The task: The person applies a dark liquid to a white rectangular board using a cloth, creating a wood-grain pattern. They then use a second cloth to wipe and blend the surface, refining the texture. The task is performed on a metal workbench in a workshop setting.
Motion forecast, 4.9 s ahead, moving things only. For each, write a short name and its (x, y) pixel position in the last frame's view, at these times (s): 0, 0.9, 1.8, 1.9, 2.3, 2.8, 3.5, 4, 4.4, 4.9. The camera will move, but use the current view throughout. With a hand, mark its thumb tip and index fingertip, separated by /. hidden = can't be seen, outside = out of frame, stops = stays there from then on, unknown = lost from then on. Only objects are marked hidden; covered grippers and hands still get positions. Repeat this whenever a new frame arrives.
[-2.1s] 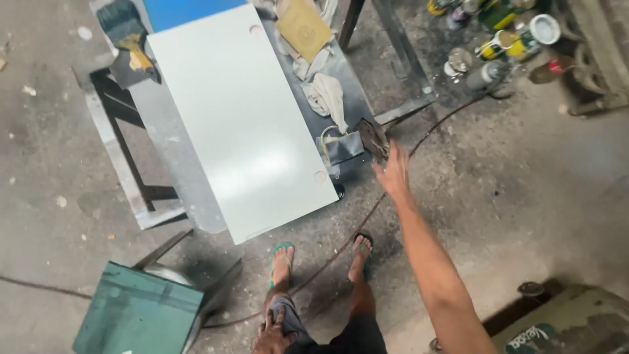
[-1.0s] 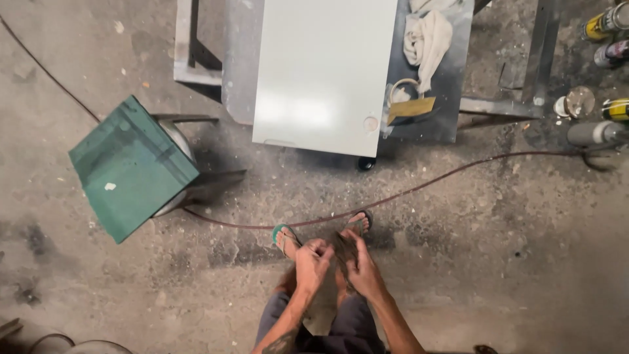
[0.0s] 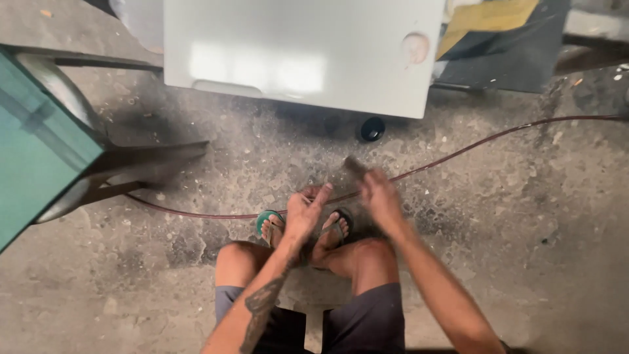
dark stained cloth: (356, 169) (372, 127) (372, 131) (370, 130) (370, 130) (370, 132) (373, 151) (372, 152) (372, 148) (375, 142)
left hand: (329, 186)/(326, 195) (288, 165)/(289, 152) (284, 141)/(283, 132) (285, 142)/(284, 133) (280, 140)/(279, 131) (278, 141)/(278, 132) (325, 161)/(304, 140) (327, 159)/(311, 140) (344, 156)/(338, 132) (338, 151)/(336, 122)
right hand: (362, 186)/(363, 175) (371, 132)/(372, 132) (370, 137)/(376, 125) (369, 133)/(375, 128) (367, 131)/(373, 131) (370, 128)/(375, 136) (371, 127)/(375, 135) (371, 128)/(374, 135) (374, 125)/(376, 133) (382, 120)/(383, 125)

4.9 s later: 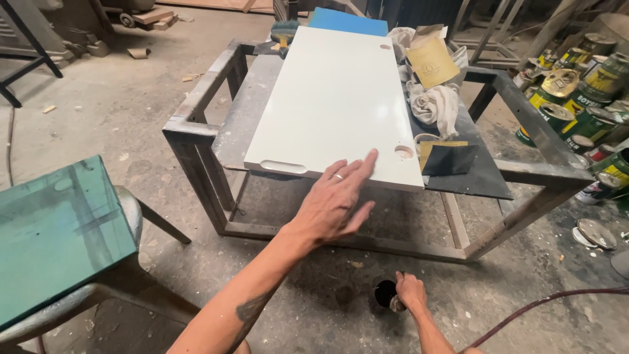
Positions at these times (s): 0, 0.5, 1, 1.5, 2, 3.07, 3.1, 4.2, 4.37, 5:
dark stained cloth: (397, 301) (405, 299) (416, 280) (415, 290) (493, 290) (449, 72) (447, 72) (426, 28) (423, 40) (402, 34)
left hand: (374, 205)/(374, 152) (372, 200)/(377, 157) (368, 188)/(374, 155) (375, 188)/(381, 155) (385, 261)/(375, 237) (447, 86)/(446, 82) (442, 82)/(441, 79) (333, 27)/(330, 36) (266, 50)/(268, 54) (275, 100)/(270, 88)
right hand: (399, 272)/(401, 282) (409, 270)/(410, 279) (404, 263)/(419, 273) (413, 258)/(421, 262) (491, 278)/(487, 280) (467, 55)/(453, 76) (465, 54)/(450, 75) (429, 25)/(432, 24) (423, 38)/(427, 37) (399, 34)/(401, 34)

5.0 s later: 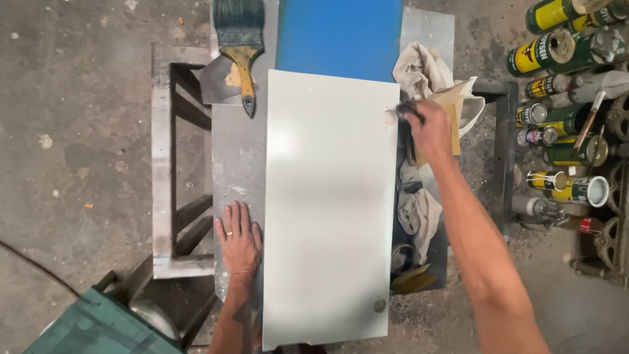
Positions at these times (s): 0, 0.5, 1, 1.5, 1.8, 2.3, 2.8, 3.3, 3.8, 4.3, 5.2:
dark stained cloth: (408, 111) (392, 93) (386, 156) (381, 276) (387, 312) (394, 126) (387, 287) (394, 316) (396, 341) (403, 341) (393, 160)
right hand: (404, 112)/(408, 110) (395, 98)/(391, 93) (385, 162)/(383, 159) (382, 283)/(378, 277) (388, 320)/(387, 315) (399, 132)/(393, 125) (389, 295)/(385, 293) (392, 325)/(395, 317) (396, 346)/(397, 342) (399, 347)/(403, 344) (393, 164)/(392, 160)

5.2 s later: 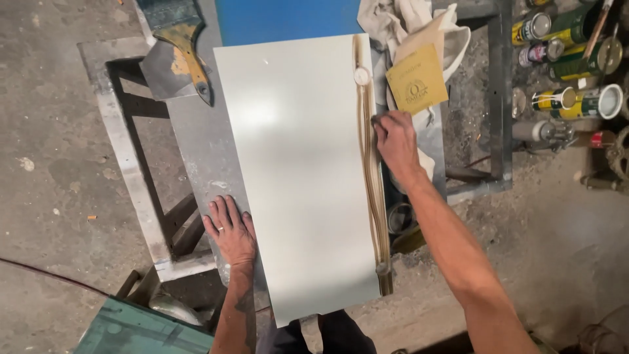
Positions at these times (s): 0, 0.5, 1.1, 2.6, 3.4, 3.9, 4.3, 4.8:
dark stained cloth: (376, 121) (374, 42) (372, 32) (398, 318) (343, 41) (365, 166) (377, 267) (378, 320)
right hand: (376, 126)/(375, 121) (373, 45)/(376, 44) (372, 35)/(375, 32) (395, 321)/(398, 322) (348, 44)/(343, 42) (367, 171)/(362, 170) (376, 274)/(373, 273) (377, 328)/(378, 326)

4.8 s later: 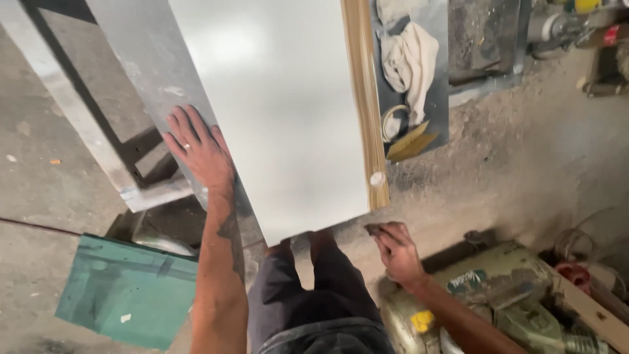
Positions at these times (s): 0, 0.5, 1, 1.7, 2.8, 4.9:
dark stained cloth: (374, 229) outside (328, 16) (364, 243) (324, 86) outside
right hand: (373, 237)/(375, 235) outside (329, 19)/(322, 23) (363, 249)/(357, 241) (318, 94)/(325, 100) outside

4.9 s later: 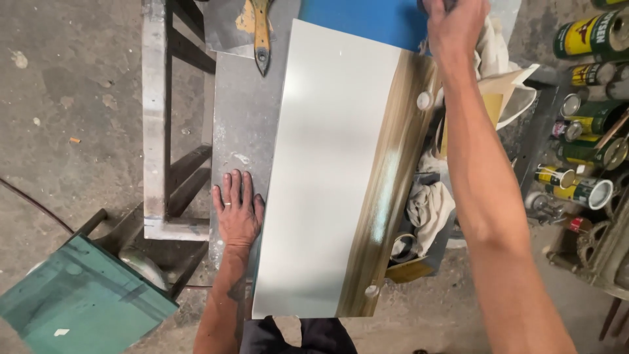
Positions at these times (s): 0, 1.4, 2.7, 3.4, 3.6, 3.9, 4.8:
dark stained cloth: (432, 5) (325, 349) (410, 7) (351, 195) (336, 266) (315, 336) (379, 64)
right hand: (434, 2)/(430, 11) (326, 348)/(326, 344) (408, 4)/(405, 9) (347, 198)/(355, 204) (331, 270)/(332, 268) (311, 340)/(311, 336) (376, 66)/(378, 56)

